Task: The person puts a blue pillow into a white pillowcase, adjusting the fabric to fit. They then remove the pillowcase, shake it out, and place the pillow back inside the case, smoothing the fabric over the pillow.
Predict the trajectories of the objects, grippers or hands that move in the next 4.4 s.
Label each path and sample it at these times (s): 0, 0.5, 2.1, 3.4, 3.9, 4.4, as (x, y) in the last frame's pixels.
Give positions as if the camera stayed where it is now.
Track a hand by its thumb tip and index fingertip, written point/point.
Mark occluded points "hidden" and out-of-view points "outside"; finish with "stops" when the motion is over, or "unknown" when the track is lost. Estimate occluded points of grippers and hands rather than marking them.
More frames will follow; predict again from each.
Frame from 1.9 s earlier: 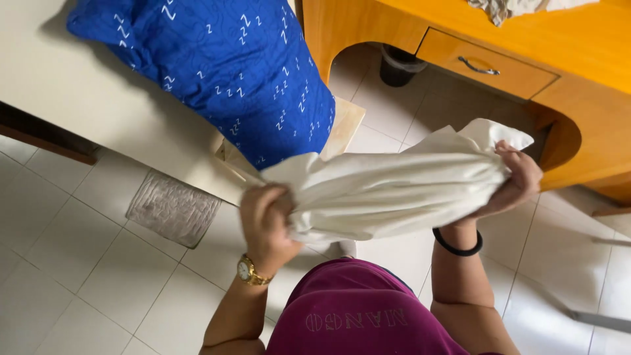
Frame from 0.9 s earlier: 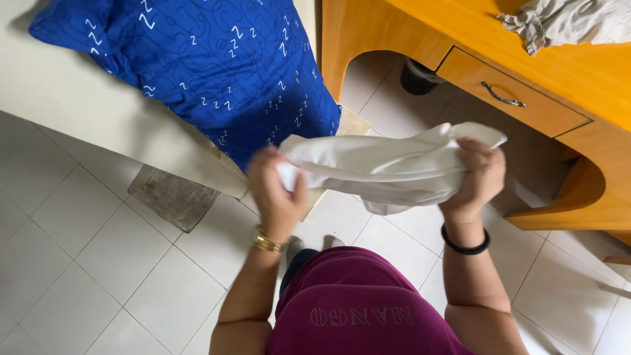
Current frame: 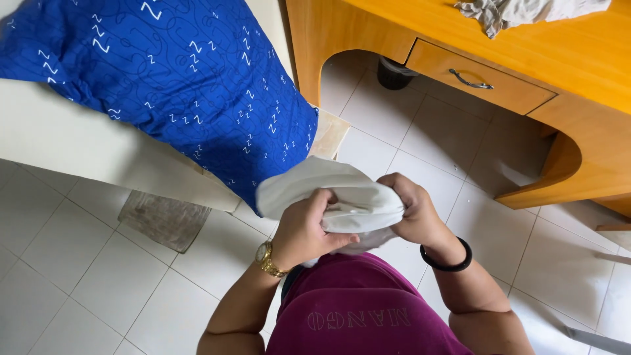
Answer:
white pillowcase: (333, 199) (350, 197) (29, 59) (148, 105) (114, 30) (90, 39)
blue pillow with white Z pattern: (187, 84) (187, 84) (176, 100) (109, 225) (156, 138) (172, 138)
left hand: (351, 226)/(335, 202) (332, 231)/(324, 208) (56, 131)/(23, 129) (41, 153)/(40, 125) outside (83, 101)/(18, 47)
right hand: (375, 214)/(375, 189) (389, 195)/(403, 171) unknown

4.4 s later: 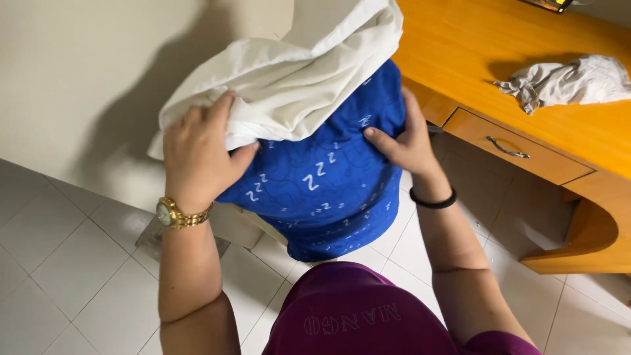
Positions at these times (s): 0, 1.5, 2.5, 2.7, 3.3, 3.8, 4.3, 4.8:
white pillowcase: (286, 84) (322, 136) (381, 102) (388, 105) (421, 114) (403, 116) (419, 158) (416, 126)
blue pillow with white Z pattern: (325, 177) (288, 213) (422, 186) (413, 194) (345, 227) (358, 238) (342, 256) (360, 234)
left hand: (256, 137)/(230, 87) (131, 147)/(129, 142) (333, 174)/(320, 144) (317, 185)/(308, 150) (307, 156)/(303, 155) (332, 197)/(315, 201) (352, 221)/(343, 220) (329, 207)/(303, 179)
right hand: (370, 131)/(387, 83) (430, 152)/(444, 159) (327, 182)/(317, 169) (339, 191)/(328, 181) (385, 182)/(385, 188) (400, 184)/(407, 187) (402, 108)/(403, 87) (454, 165)/(484, 136)

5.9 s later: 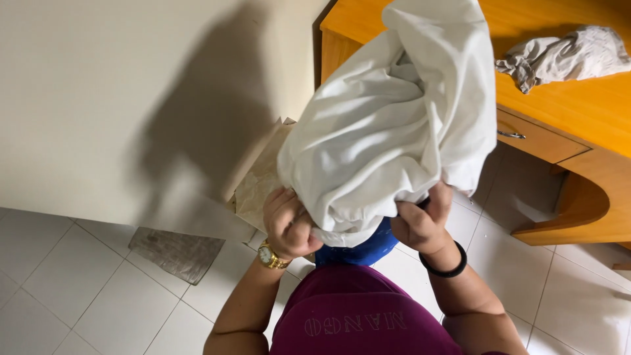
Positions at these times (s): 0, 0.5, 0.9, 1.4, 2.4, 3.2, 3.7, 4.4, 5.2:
white pillowcase: (394, 133) (382, 125) (330, 114) (271, 123) (231, 93) (291, 123) (293, 115) (305, 77) (334, 109)
blue pillow with white Z pattern: (363, 248) (387, 236) (385, 187) (356, 185) (348, 175) (368, 217) (376, 218) (342, 210) (299, 209)
left hand: (331, 226)/(315, 211) (347, 242)/(344, 235) (328, 232)/(324, 228) (322, 212)/(325, 201) (319, 131)/(303, 103) (346, 192)/(342, 191) (349, 191)/(347, 188) (347, 167)/(331, 155) (380, 221)/(374, 219)
right hand: (400, 196)/(399, 201) (437, 146)/(451, 149) (427, 120)/(434, 79) (358, 130)/(357, 115) (369, 162)/(372, 153) (396, 87)/(399, 71) (389, 200)/(387, 118) (368, 163)/(373, 142) (370, 179)/(391, 133)

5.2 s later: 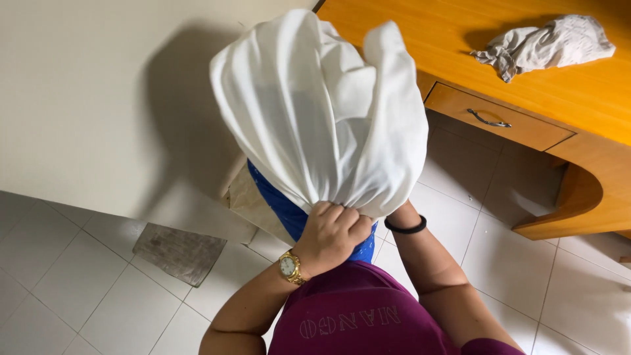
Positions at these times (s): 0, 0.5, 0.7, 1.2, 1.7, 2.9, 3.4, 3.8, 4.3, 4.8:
white pillowcase: (323, 113) (341, 109) (363, 132) (331, 145) (329, 97) (308, 110) (315, 133) (333, 170) (330, 218) (351, 196)
blue pillow with white Z pattern: (291, 212) (302, 203) (315, 197) (344, 274) (304, 190) (285, 207) hidden hidden hidden hidden
left hand: (371, 223)/(364, 221) (392, 219)/(389, 216) (400, 235)/(399, 226) (270, 144)/(264, 131) (247, 153)/(246, 152) (226, 114)/(232, 120) (215, 127)/(222, 127) (198, 151)/(203, 139) (192, 164)/(203, 156) (232, 163)/(248, 156)
right hand: (361, 181)/(380, 136) (369, 129)/(383, 100) (348, 112)/(369, 92) (407, 133)/(423, 131) (362, 74)/(352, 68) (361, 135)/(333, 117) (387, 136)/(397, 102) (423, 151)/(424, 105) (420, 136)/(406, 137) (431, 95)/(430, 84)

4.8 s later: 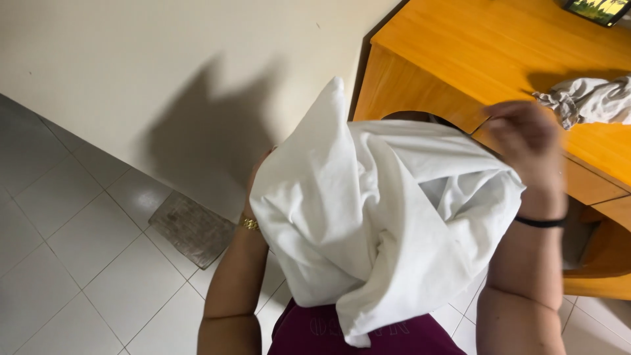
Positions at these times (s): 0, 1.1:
white pillowcase: (380, 212) (384, 156)
left hand: (271, 157)/(287, 154) (275, 147)/(294, 139)
right hand: (489, 130)/(489, 120) (449, 149)/(453, 132)

